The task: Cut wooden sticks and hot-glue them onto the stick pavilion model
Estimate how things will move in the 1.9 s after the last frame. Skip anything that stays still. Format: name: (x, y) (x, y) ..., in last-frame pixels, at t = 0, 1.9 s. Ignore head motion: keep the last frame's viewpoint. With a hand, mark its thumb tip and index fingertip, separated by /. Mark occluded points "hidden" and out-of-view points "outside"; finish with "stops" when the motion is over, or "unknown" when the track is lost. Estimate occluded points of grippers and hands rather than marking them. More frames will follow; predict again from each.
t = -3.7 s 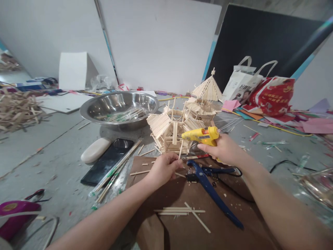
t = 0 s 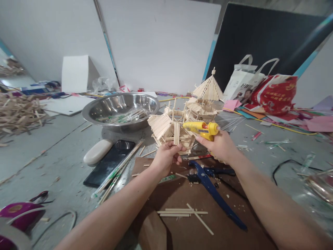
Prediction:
thin wooden stick: (200, 219) (197, 164)
left hand: (183, 146)/(180, 147) (188, 172)/(193, 174)

